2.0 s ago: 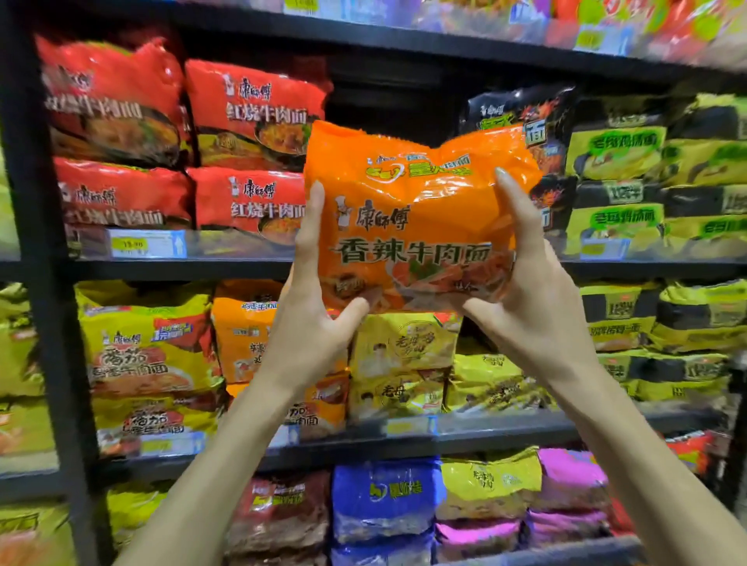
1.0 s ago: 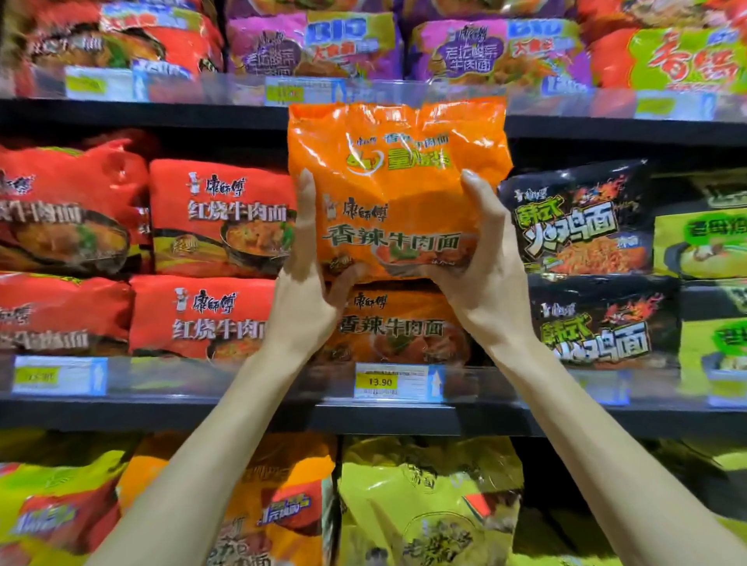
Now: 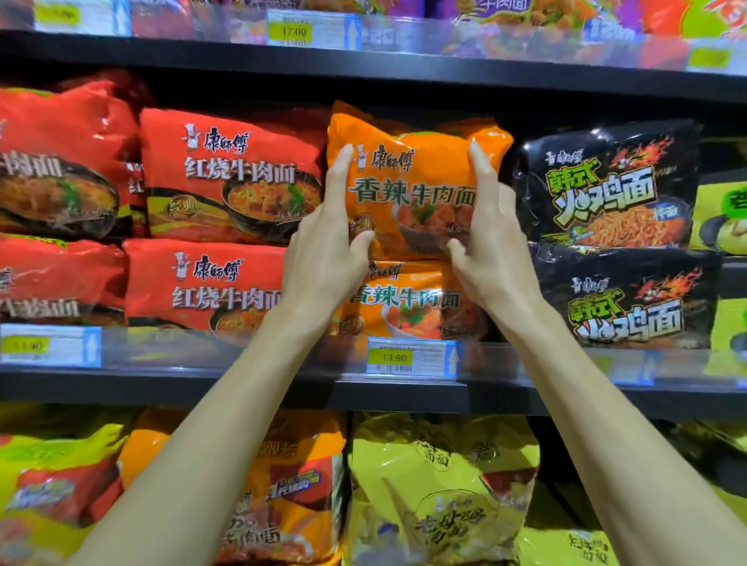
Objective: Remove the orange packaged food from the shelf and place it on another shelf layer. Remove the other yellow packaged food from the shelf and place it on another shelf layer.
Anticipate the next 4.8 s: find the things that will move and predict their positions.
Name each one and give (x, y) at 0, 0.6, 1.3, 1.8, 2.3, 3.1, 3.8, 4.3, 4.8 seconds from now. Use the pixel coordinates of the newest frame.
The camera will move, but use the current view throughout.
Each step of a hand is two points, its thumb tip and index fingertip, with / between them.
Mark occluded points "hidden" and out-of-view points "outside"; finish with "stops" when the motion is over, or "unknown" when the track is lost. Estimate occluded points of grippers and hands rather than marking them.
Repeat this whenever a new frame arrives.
left hand: (368, 228)/(345, 141) (365, 231)/(343, 149) (365, 236)/(354, 158) (357, 260)/(343, 183) (327, 393)/(316, 329) outside unknown
right hand: (453, 239)/(475, 146) (456, 238)/(471, 149) (451, 249)/(479, 154) (460, 255)/(490, 168) (465, 434)/(467, 361) outside unknown

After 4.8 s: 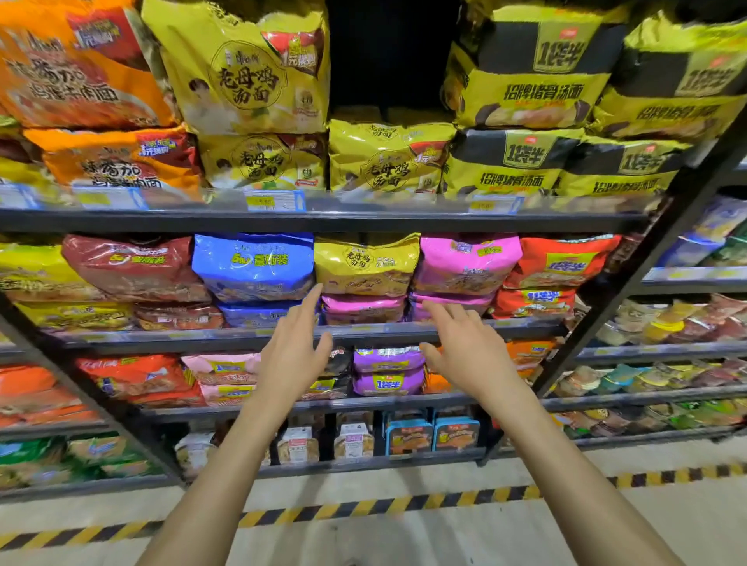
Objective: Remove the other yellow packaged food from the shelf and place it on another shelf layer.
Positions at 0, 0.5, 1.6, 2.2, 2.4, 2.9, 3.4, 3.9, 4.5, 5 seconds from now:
yellow chicken soup noodle pack: (365, 266) (365, 266) (366, 267) (366, 267) (371, 272) (370, 279) (369, 291) (387, 289) (440, 182) (413, 65)
left hand: (329, 329)/(317, 282) (341, 299)/(312, 254) (349, 287)/(322, 255) (339, 287)/(314, 250) (351, 296)/(325, 267) (356, 311)/(311, 267) (347, 327)/(314, 278) (358, 322)/(322, 261) (398, 229)/(358, 147) (376, 135)/(327, 39)
right hand: (422, 342)/(427, 298) (395, 303)/(411, 253) (383, 284)/(413, 242) (383, 299)/(413, 251) (393, 300)/(417, 250) (392, 311)/(420, 256) (393, 320)/(419, 259) (412, 322)/(445, 252) (462, 227)/(528, 133) (439, 124)/(505, 18)

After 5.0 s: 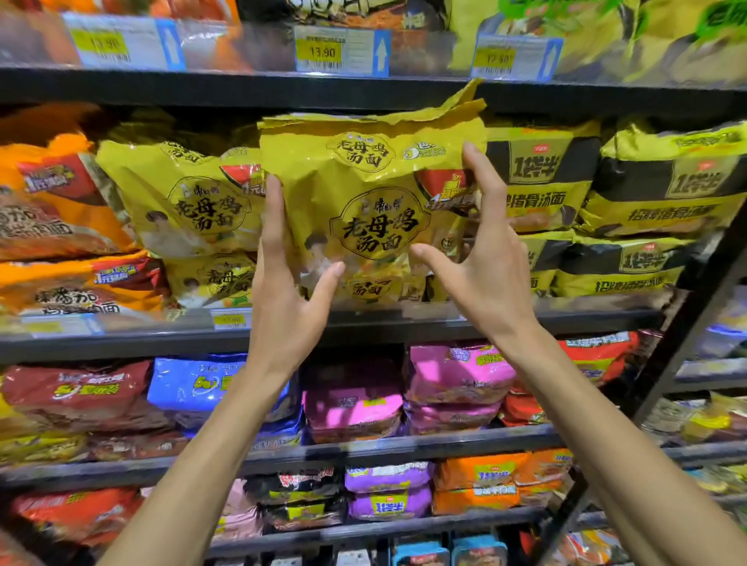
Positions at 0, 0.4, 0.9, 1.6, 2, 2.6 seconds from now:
yellow chicken soup noodle pack: (373, 196) (376, 188) (372, 186) (367, 181) stops
left hand: (341, 262)/(274, 180) (349, 253)/(288, 201) (331, 244)/(299, 184) (343, 219)/(300, 160) (333, 213)/(306, 167) (338, 240)/(305, 175)
right hand: (409, 250)/(468, 149) (430, 257)/(446, 181) (416, 234)/(442, 167) (396, 208)/(429, 144) (399, 210)/(427, 146) (411, 216)/(435, 144)

